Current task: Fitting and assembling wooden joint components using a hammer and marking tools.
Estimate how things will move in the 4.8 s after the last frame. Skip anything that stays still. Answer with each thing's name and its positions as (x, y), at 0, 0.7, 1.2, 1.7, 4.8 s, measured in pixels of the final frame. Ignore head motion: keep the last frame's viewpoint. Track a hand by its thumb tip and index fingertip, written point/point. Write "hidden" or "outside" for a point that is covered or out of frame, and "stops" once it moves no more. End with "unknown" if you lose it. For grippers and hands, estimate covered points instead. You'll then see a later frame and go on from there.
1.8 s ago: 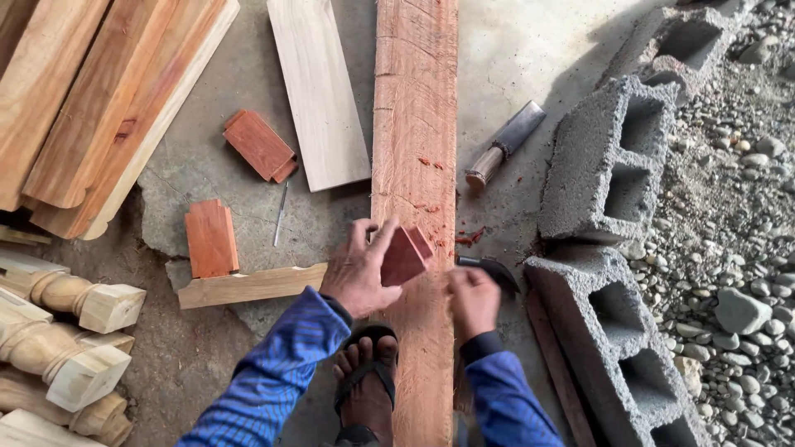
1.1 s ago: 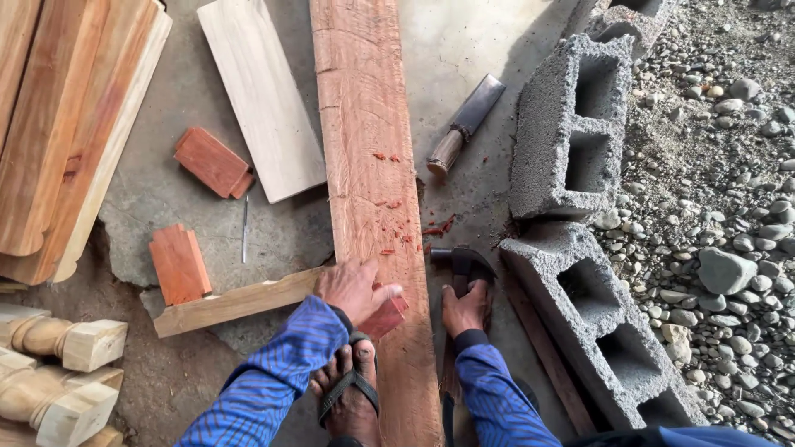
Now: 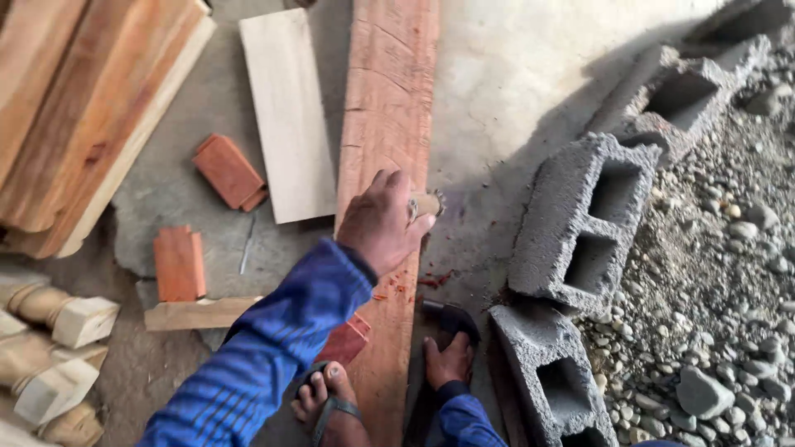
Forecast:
wide chisel with wooden handle: (429, 206) outside outside outside (329, 329)
claw hammer: (447, 341) (429, 402) stops
left hand: (429, 215)/(407, 188) outside (311, 413)/(304, 409) outside (319, 438)/(309, 396)
right hand: (427, 340)/(457, 336) (347, 279)/(354, 237) (343, 365)/(348, 337) (333, 398)/(300, 346) (422, 415)/(430, 419)

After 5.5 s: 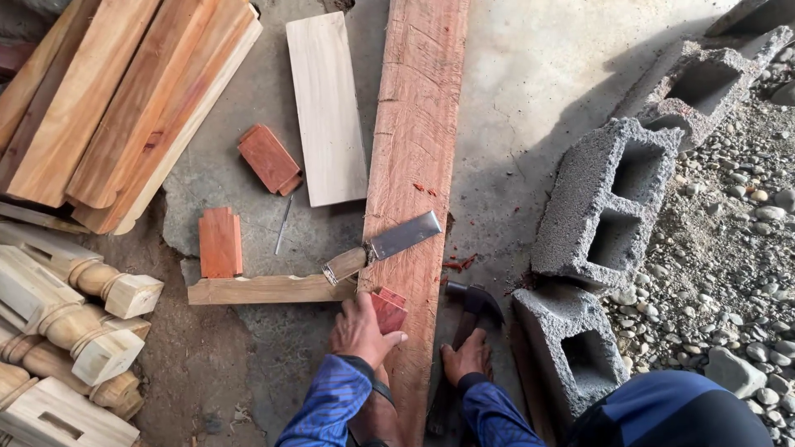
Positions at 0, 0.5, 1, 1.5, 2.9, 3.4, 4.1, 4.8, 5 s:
dark red wooden tenon block: (386, 313) (387, 331) (396, 325) (381, 338) stops
wide chisel with wooden handle: (380, 247) (380, 247) (380, 247) (393, 262) (363, 287) (363, 287) (363, 288) (378, 318) (370, 320)
claw hammer: (462, 338) (476, 334) (472, 330) (469, 332) (519, 322) (519, 318) (517, 319) (486, 328) (460, 320)
left hand: (400, 336)/(361, 300) (391, 316)/(338, 304) (403, 348)/(370, 310) (374, 296)/(346, 300) (408, 290)/(384, 278) (407, 288)/(383, 274) (409, 290)/(382, 275) (417, 332)/(402, 310) (406, 331)/(395, 313)
right hand: (443, 346)/(476, 336) (457, 331)/(473, 331) (453, 333)/(472, 329) (453, 335)/(466, 332) (458, 361)/(464, 358) (459, 358)/(466, 354) (459, 355)/(467, 352) (448, 362)/(453, 345) (429, 371)/(442, 356)

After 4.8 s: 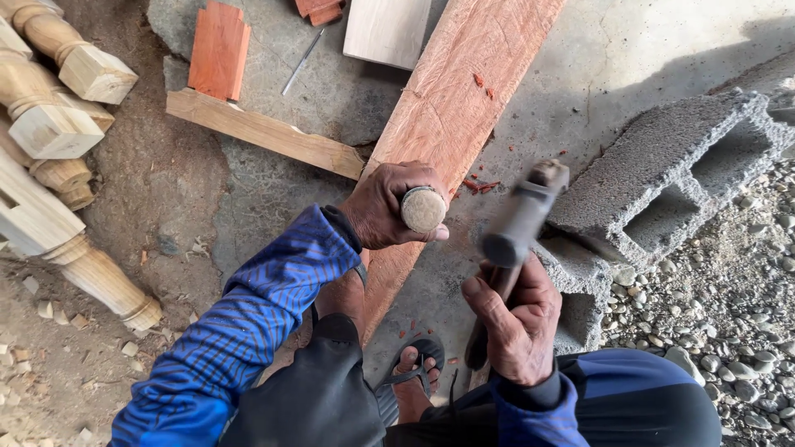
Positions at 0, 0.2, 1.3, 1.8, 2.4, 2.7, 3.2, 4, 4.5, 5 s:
wide chisel with wooden handle: (422, 210) (411, 207) (387, 187) (385, 180) (401, 206) (395, 208) (408, 204) (396, 153) (401, 179) (399, 197)
claw hammer: (507, 261) (482, 244) (438, 227) (440, 226) (490, 264) (456, 249) (485, 249) (482, 203) (475, 207) (474, 208)
left hand: (445, 239)/(437, 210) (431, 234)/(427, 210) (420, 232)/(430, 195) (417, 224)/(426, 200) (416, 228)/(418, 205) (414, 230)/(420, 202) (420, 227)/(425, 207) (421, 187)/(412, 168) (432, 209)/(422, 188) (424, 224)/(431, 195)
right hand: (473, 284)/(483, 269) (451, 286)/(467, 275) (443, 258)/(468, 254) (443, 263)/(474, 263) (448, 288)/(467, 265) (443, 284)/(468, 273) (458, 279)/(475, 266) (476, 235)/(478, 247) stops

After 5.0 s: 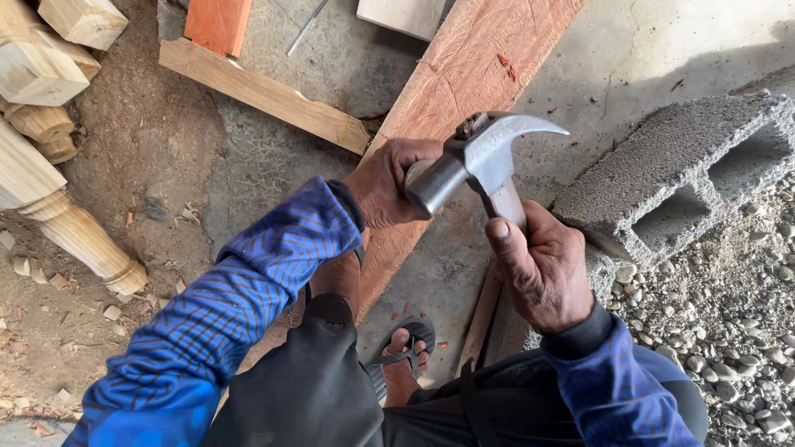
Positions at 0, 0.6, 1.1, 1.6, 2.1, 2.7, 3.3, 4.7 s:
claw hammer: (499, 195) (494, 220) (546, 258) (482, 222) (466, 220) (481, 207) (481, 212) (508, 221)
left hand: (442, 208)/(453, 178) (437, 212)/(444, 193) (432, 207)/(432, 190) (434, 213)/(443, 190) (433, 204)/(445, 178) (450, 218)/(462, 185) (450, 219)/(463, 185) (442, 209)/(451, 193)
right hand: (499, 226)/(498, 236) (489, 258)/(518, 260) (487, 263)/(504, 242) (478, 252)/(499, 243) (464, 247)/(491, 254) (477, 236)/(490, 244) (474, 242)/(490, 252) (501, 259)/(516, 260)

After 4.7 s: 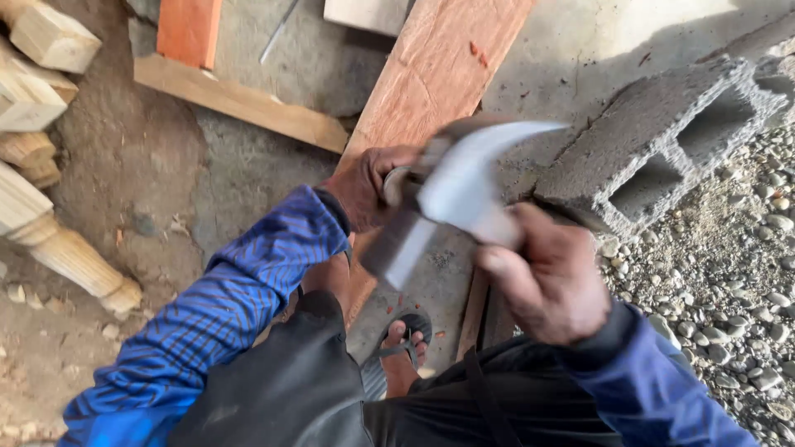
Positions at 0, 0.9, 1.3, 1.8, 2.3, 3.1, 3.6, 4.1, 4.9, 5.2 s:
dark red wooden tenon block: hidden (384, 189) (384, 189) (384, 189) (412, 197) (393, 178) (389, 178) (394, 176) (402, 172) (396, 177)
wide chisel with wooden handle: (397, 186) (313, 98) (345, 191) (501, 213) (518, 252) (431, 277) (415, 279) (446, 281) (456, 236) (453, 231)
claw hammer: (482, 214) (509, 163) (476, 152) (506, 129) stops
left hand: (421, 205)/(428, 187) (384, 116)/(352, 95) (413, 238)/(392, 225) (428, 277)/(438, 220) (390, 220)/(387, 175) (395, 192)/(400, 177) (401, 192)/(401, 176) (400, 187)/(406, 173) (394, 196)/(397, 180) (385, 198)/(391, 181)
right hand: (478, 253)/(495, 251) (502, 161)/(492, 194) (473, 150)/(481, 159) (487, 175)/(484, 176) (538, 161)/(518, 160) (442, 274)/(425, 259) (422, 266)/(413, 252) (454, 263)/(432, 268) (452, 229)/(459, 250) (451, 219)/(454, 250)

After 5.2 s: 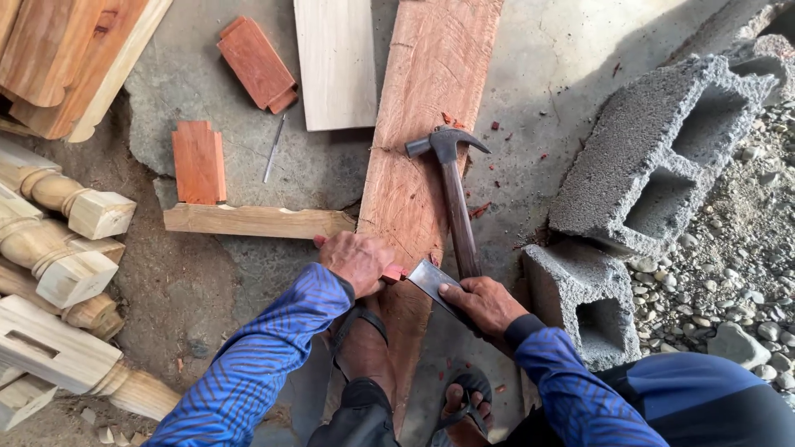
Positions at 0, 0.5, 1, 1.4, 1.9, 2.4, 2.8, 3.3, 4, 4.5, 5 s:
dark red wooden tenon block: (376, 267) (375, 270) (372, 270) (368, 269) (392, 302) (390, 325) (379, 337) (307, 328) (297, 276) (419, 110) (453, 98)
wide chisel with wooden handle: (450, 296) (443, 288) (439, 286) (448, 282) (455, 289) (436, 305) (428, 314) (491, 117) (488, 86) stops
orange wooden tenon block: (199, 163) (199, 163) (199, 163) (199, 163) (199, 163) (199, 163) (199, 163) (199, 163) (199, 163) (206, 162) (178, 185)
pale wooden rail with mortises: (258, 222) (258, 222) (258, 222) (258, 222) (258, 222) (258, 222) (258, 222) (258, 222) (258, 222) (289, 240) (286, 240)
left hand: (380, 278)/(382, 262) (381, 285)/(380, 268) (380, 285)/(380, 268) (380, 280)/(374, 265) (405, 303)/(385, 257) (391, 315)/(377, 291) (377, 316)/(362, 297) (291, 290)/(296, 279) (275, 246)/(278, 241) (250, 184)/(162, 152) (211, 195)/(156, 174)
right hand: (443, 286)/(457, 312) (439, 284)/(457, 294) (436, 279)/(448, 292) (444, 276)/(461, 291) (442, 267)/(441, 280) (411, 300)/(415, 289) (417, 297)/(415, 293) (483, 123)/(500, 121) (394, 245)/(377, 219) (456, 144)/(458, 151) (482, 114)/(508, 121)

